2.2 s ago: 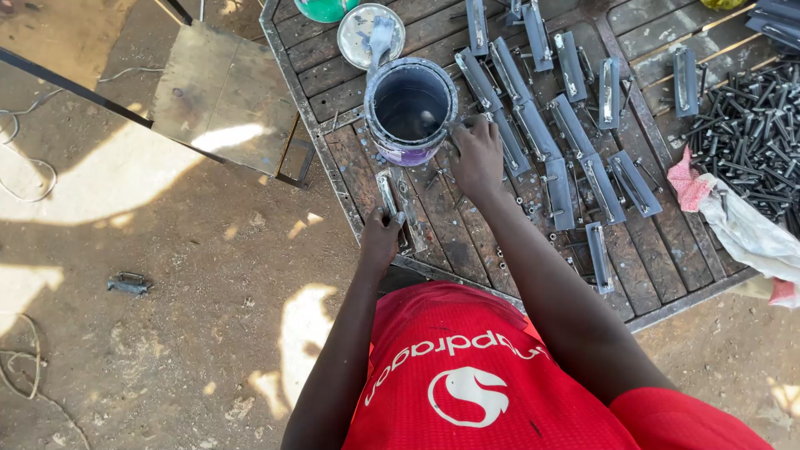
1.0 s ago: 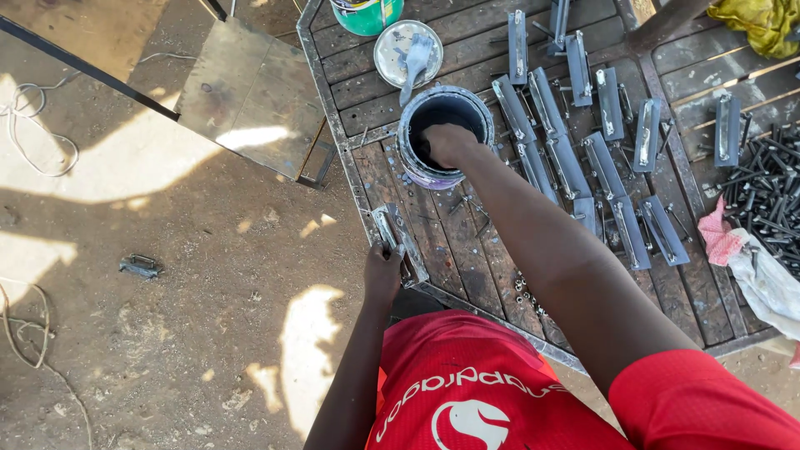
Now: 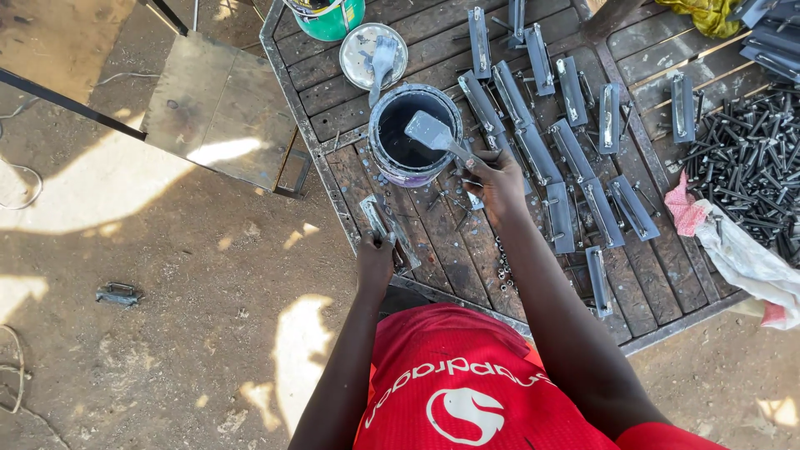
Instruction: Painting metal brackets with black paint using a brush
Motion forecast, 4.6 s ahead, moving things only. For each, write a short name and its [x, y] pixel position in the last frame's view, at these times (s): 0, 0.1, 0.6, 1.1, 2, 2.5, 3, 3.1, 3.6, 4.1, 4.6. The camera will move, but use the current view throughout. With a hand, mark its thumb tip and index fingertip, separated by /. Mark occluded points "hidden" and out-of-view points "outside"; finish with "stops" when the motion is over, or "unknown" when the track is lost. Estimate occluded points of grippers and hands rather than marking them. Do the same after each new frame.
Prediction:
wide paint-covered brush with dark gray handle: [448, 143] [448, 138] [440, 115] [440, 113] [436, 108] stops
small light gray paintbrush: [380, 66] [380, 66] [380, 66] [380, 66] [380, 66] [373, 58] [363, 57] [363, 50] [366, 74] [360, 74] [360, 74]
long metal angle bracket with holes: [398, 235] [399, 237] [393, 240] [400, 236] [410, 244] [415, 242] [414, 237] [415, 235] [418, 239] [418, 238] [412, 224]
short metal bracket: [375, 220] [377, 221] [371, 225] [377, 222] hidden hidden hidden hidden hidden [402, 223] [403, 208]
left hand: [384, 236]/[384, 241] [386, 236]/[386, 242] [383, 242]/[382, 248] [388, 239]/[388, 244] [345, 108]/[348, 120] [369, 84]/[359, 81] [343, 61]/[348, 78] [338, 63]/[351, 77] [344, 88]/[341, 94] [394, 225]/[399, 229] [399, 212]/[399, 211]
right hand: [468, 163]/[478, 159] [468, 162]/[479, 158] [459, 134]/[466, 133] [472, 129]/[479, 128] [413, 269]/[422, 247] [412, 263]/[432, 247] [413, 255]/[432, 240] [414, 254]/[432, 239] [419, 259]/[434, 243] [436, 245]/[435, 232] [412, 223]/[420, 211]

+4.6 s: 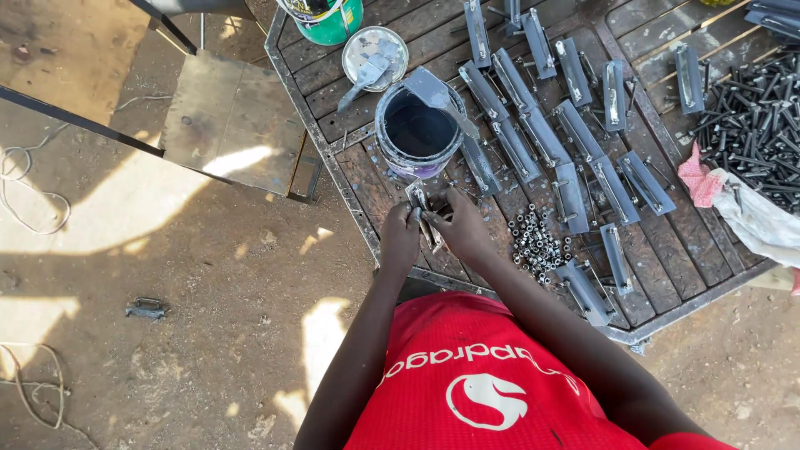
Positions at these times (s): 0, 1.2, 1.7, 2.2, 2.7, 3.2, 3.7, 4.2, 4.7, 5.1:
wide paint-covered brush with dark gray handle: [441, 101] [441, 101] [441, 101] [441, 101] [436, 96] [442, 82] [463, 97] [474, 94] [438, 103] [411, 120]
long metal angle bracket with holes: [426, 217] [379, 240] [427, 230] [419, 223] [345, 200] [318, 127] [362, 96] [386, 93] [354, 91] [333, 90]
short metal bracket: [416, 202] [133, 326] stops
left hand: [412, 206]/[412, 206] [366, 231]/[369, 234] [402, 239]/[408, 235] [391, 246]/[397, 258] [320, 227]/[331, 226] [289, 147]/[298, 141] [320, 100]/[330, 102] [333, 91]/[341, 95] [320, 101]/[327, 100] [292, 107]/[295, 101]
right hand: [427, 216]/[433, 204] [423, 242]/[427, 216] [431, 230]/[440, 217] [425, 216]/[431, 212] [461, 134]/[482, 123] [456, 83]/[463, 75] [502, 60]/[498, 66] [498, 71]/[495, 78] [434, 84]/[440, 80] [400, 114]/[405, 110]

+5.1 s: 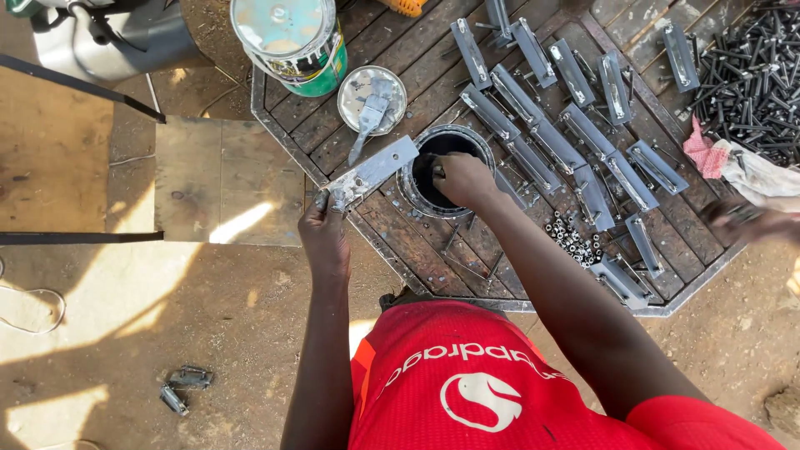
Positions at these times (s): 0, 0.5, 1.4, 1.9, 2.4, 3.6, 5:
wide paint-covered brush with dark gray handle: [436, 169] [483, 158] [460, 173] [457, 168] [510, 162] [461, 168] [515, 170]
long metal angle bracket with holes: [370, 174] [388, 177] [420, 188] [419, 185] [414, 184] [444, 201] [422, 187]
left hand: [333, 202]/[334, 194] [352, 194]/[357, 185] [388, 203]/[394, 203] [388, 193]/[397, 193] [373, 197]/[379, 194] [400, 209]/[408, 206] [378, 203]/[381, 194]
right hand: [435, 176]/[436, 166] [503, 158]/[497, 154] [493, 154]/[484, 156] [492, 154]/[483, 154] [543, 157]/[535, 155] [493, 149]/[492, 154] [546, 155]/[538, 160]

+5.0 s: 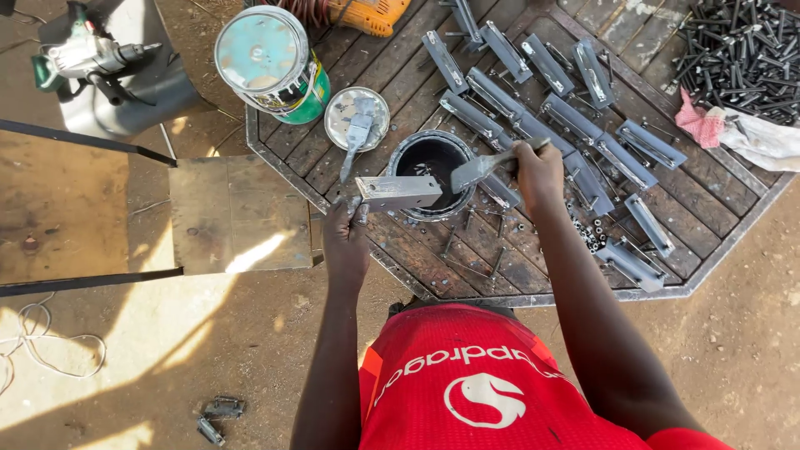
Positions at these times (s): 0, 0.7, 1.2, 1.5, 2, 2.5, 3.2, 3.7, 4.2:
wide paint-covered brush with dark gray handle: [491, 164] [403, 153] [469, 165] [510, 153] [432, 178] [528, 149] [487, 191] [515, 177] [515, 182]
long metal angle bracket with holes: [399, 191] [417, 201] [401, 193] [394, 189] [395, 190] [392, 187] [417, 183] [423, 200] [429, 200]
left hand: [358, 212]/[361, 203] [385, 219]/[391, 211] [368, 211]/[374, 201] [350, 205]/[354, 197] [365, 202]/[367, 195] [347, 209]/[346, 201] [392, 197]/[389, 193] [410, 207]/[416, 207] [417, 196]/[413, 198]
right hand: [518, 146]/[512, 152] [425, 128]/[416, 131] [500, 147]/[497, 150] [541, 145]/[538, 149] [460, 164]/[453, 162] [555, 143]/[545, 140] [410, 213]/[410, 203] [436, 187]/[440, 182] [430, 199]/[435, 197]

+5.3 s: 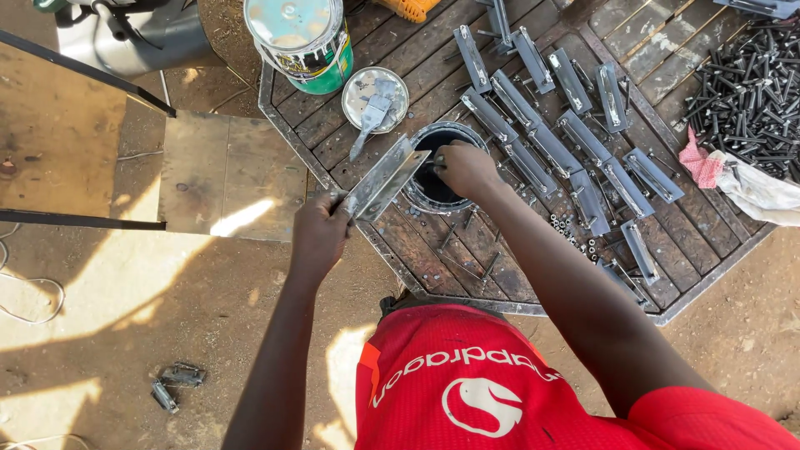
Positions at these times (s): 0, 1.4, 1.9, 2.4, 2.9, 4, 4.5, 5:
wide paint-covered brush with dark gray handle: [435, 162] [459, 149] [517, 123] [481, 144] [465, 154] [506, 121] [515, 146] [549, 135]
long metal angle bracket with holes: [388, 180] [438, 144] [433, 164] [421, 174] [420, 183] [430, 166] [438, 167] [442, 165]
left hand: [348, 205]/[351, 204] [405, 170]/[403, 176] [393, 179]/[389, 188] [388, 200]/[387, 209] [387, 190]/[389, 204] [375, 166]/[383, 172] [388, 159]/[388, 162] [392, 172]/[396, 175]
right hand: [439, 172]/[438, 163] [483, 112]/[481, 125] [549, 93]/[540, 107] [505, 131]/[505, 138] [491, 135]/[487, 136] [538, 111]/[533, 111] [545, 116]/[546, 126] [579, 119]/[573, 127]

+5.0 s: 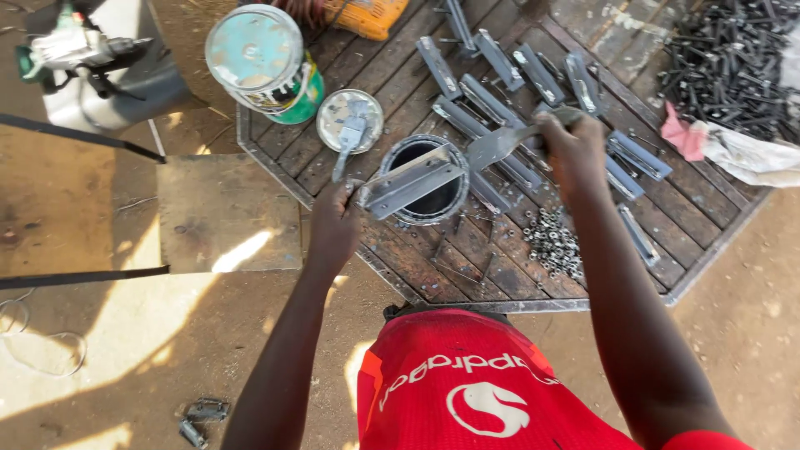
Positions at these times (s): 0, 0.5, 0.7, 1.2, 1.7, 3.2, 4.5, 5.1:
wide paint-covered brush with dark gray handle: [512, 138] [417, 178] [407, 176] [480, 152] [431, 180] [432, 144] [445, 175] [513, 126]
long metal angle bracket with holes: [410, 183] [354, 188] [343, 191] [399, 185] [409, 184] [404, 182] [416, 181] [414, 188]
left hand: [362, 196]/[367, 198] [310, 210]/[321, 211] [302, 217]/[311, 218] [356, 200]/[361, 211] [385, 199]/[387, 210] [351, 185]/[362, 196] [378, 197]/[384, 204] [366, 207]/[371, 208]
right hand: [537, 118]/[534, 127] [419, 179]/[419, 172] [407, 184]/[409, 171] [511, 121]/[506, 138] [447, 140]/[449, 153] [466, 124]/[460, 129] [473, 131]/[469, 139] [550, 104]/[547, 111]

